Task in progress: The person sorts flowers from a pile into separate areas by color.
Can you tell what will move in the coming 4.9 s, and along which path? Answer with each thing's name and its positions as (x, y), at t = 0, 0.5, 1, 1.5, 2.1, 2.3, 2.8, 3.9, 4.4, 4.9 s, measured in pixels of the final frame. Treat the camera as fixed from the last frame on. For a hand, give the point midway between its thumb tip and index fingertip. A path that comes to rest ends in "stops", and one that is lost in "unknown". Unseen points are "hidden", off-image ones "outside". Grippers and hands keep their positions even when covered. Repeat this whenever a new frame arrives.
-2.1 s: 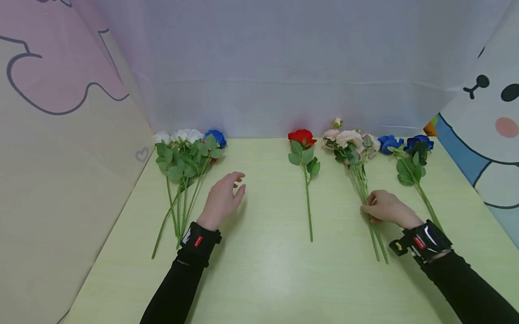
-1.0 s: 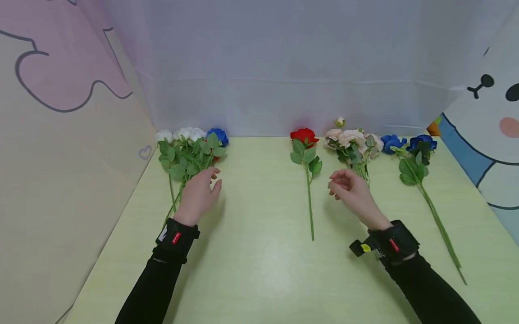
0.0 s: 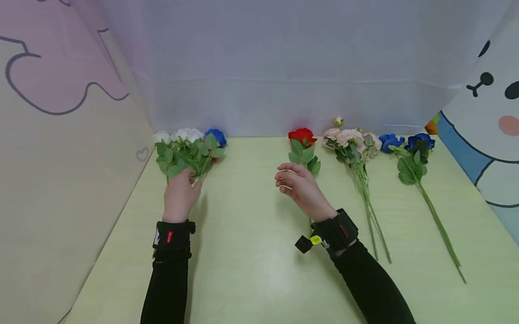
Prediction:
blue rose: (208, 160) (208, 160) (208, 160) (208, 161) (210, 162) (211, 162) (217, 161) (262, 162) (276, 164) (278, 164)
left hand: (196, 177) (195, 180) (195, 183) (198, 189) (199, 194) (202, 194) (212, 193) (255, 196) (270, 198) (277, 204)
right hand: (278, 171) (267, 182) (266, 182) (266, 183) (266, 183) (267, 182) (269, 180) (277, 176) (272, 181) (273, 182)

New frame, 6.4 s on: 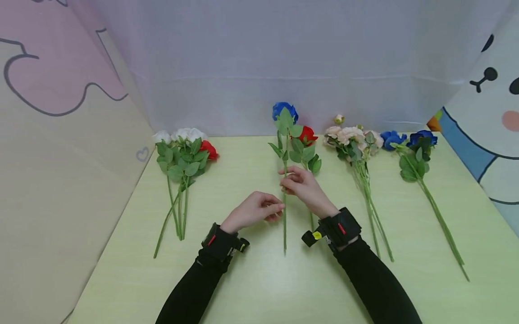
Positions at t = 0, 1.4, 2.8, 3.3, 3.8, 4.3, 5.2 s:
blue rose: (285, 157) (392, 147) (420, 168) stops
left hand: (282, 208) (242, 175) (241, 178) (241, 179) (241, 179) (238, 181) (222, 180)
right hand: (279, 176) (389, 168) (431, 193) unknown

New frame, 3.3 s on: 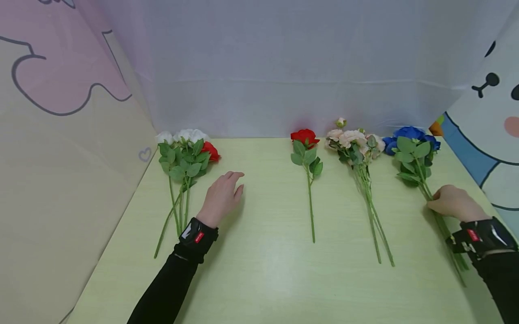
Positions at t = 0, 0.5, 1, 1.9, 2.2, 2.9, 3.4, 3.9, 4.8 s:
left hand: (242, 180) (242, 181) (239, 182) (223, 182) (210, 182) (178, 176) (167, 180) (170, 187) (175, 189)

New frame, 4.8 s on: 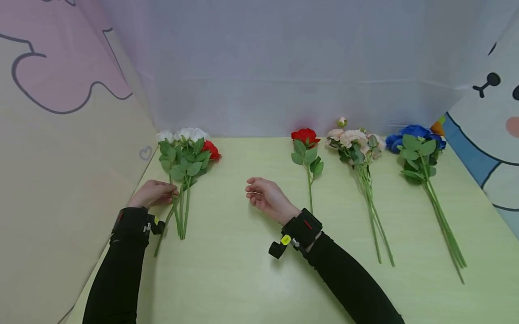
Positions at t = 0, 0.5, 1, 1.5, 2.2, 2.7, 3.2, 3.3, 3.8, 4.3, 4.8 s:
white rose: (169, 167) (165, 164) (163, 159) (164, 154) (180, 144) (207, 146) (232, 156) (236, 158) (250, 168) (250, 175) (246, 175)
red rose: (308, 173) (308, 173) (308, 173) (308, 173) (308, 173) (308, 173) (308, 173) (308, 173) (308, 173) (307, 171) (298, 175)
left hand: (175, 188) (170, 184) (167, 180) (167, 175) (183, 167) (209, 169) (233, 178) (238, 180) (251, 189) (250, 195) (245, 197)
right hand: (248, 183) (248, 184) (250, 182) (257, 178) (275, 174) (293, 171) (305, 171) (307, 172) (311, 188) (308, 199) (301, 202)

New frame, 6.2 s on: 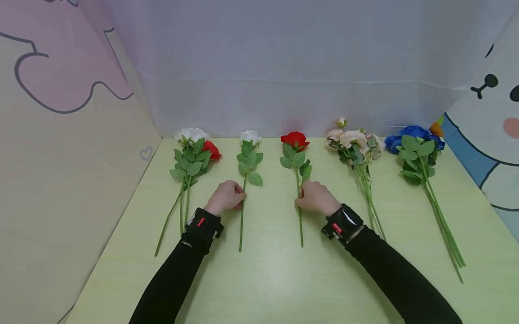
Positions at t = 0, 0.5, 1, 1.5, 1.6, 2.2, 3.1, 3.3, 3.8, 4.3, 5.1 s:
left hand: (244, 196) (242, 193) (230, 184) (216, 183) (212, 183) (191, 184) (183, 196) (184, 197) (187, 197) (188, 198) (196, 193)
right hand: (299, 203) (299, 194) (291, 180) (283, 177) (281, 176) (268, 177) (249, 187) (245, 189) stops

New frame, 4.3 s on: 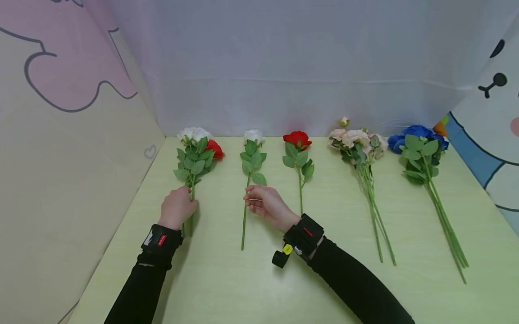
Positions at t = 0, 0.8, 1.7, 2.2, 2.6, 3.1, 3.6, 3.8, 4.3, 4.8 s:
white rose: (195, 167) (197, 167) (196, 167) (196, 163) (207, 159) (224, 157) (239, 163) (242, 166) (238, 172) (239, 172)
left hand: (191, 197) (199, 192) (200, 194) (200, 190) (210, 186) (227, 186) (242, 193) (243, 197) stops
right hand: (246, 192) (249, 192) (251, 192) (259, 188) (273, 183) (281, 180) (280, 181) (279, 181) (279, 181) (284, 180)

